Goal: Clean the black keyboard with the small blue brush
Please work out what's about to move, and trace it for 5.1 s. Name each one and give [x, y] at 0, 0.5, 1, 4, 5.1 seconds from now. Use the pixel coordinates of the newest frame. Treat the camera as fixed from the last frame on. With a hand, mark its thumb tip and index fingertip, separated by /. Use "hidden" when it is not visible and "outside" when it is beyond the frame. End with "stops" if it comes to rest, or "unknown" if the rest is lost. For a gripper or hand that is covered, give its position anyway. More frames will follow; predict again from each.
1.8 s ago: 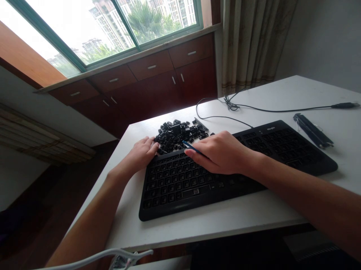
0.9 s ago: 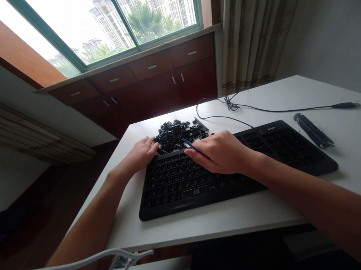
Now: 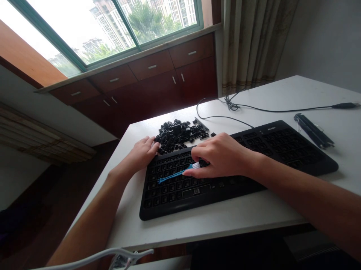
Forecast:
small blue brush: [178, 174] [178, 174] [180, 175] [213, 131] [221, 146]
left hand: [157, 147]/[158, 141] [158, 145]/[158, 138] [158, 149]/[161, 141] [155, 127]/[158, 130] [160, 128]/[163, 131]
right hand: [186, 175]/[201, 162] [188, 174]/[197, 164] [192, 174]/[193, 168] [211, 135]/[218, 135] [217, 149]/[226, 153]

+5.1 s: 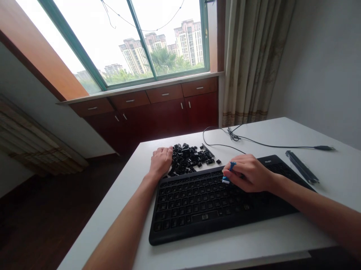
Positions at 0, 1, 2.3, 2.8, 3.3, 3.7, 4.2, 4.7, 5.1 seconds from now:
small blue brush: [229, 172] [224, 161] [223, 165] [224, 166] [223, 166] [225, 160] [226, 165] [224, 160] [224, 169]
right hand: [226, 174]/[233, 179] [221, 165]/[236, 171] [220, 170]/[228, 174] [221, 170]/[227, 176] [220, 170]/[224, 173] [221, 164]/[221, 165] [222, 171]/[229, 176] [220, 164]/[229, 169] [221, 173]/[233, 177]

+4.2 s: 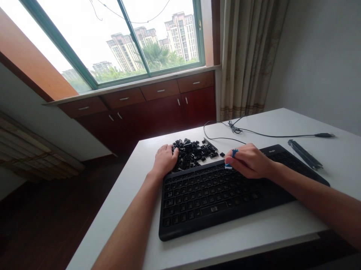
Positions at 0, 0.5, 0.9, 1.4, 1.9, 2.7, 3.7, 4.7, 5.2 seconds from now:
right hand: [228, 163]/[235, 168] [225, 157]/[234, 161] [227, 165]/[240, 168] [225, 159]/[236, 162] [227, 161]/[242, 165] [225, 154]/[237, 159] [224, 159]/[237, 163] stops

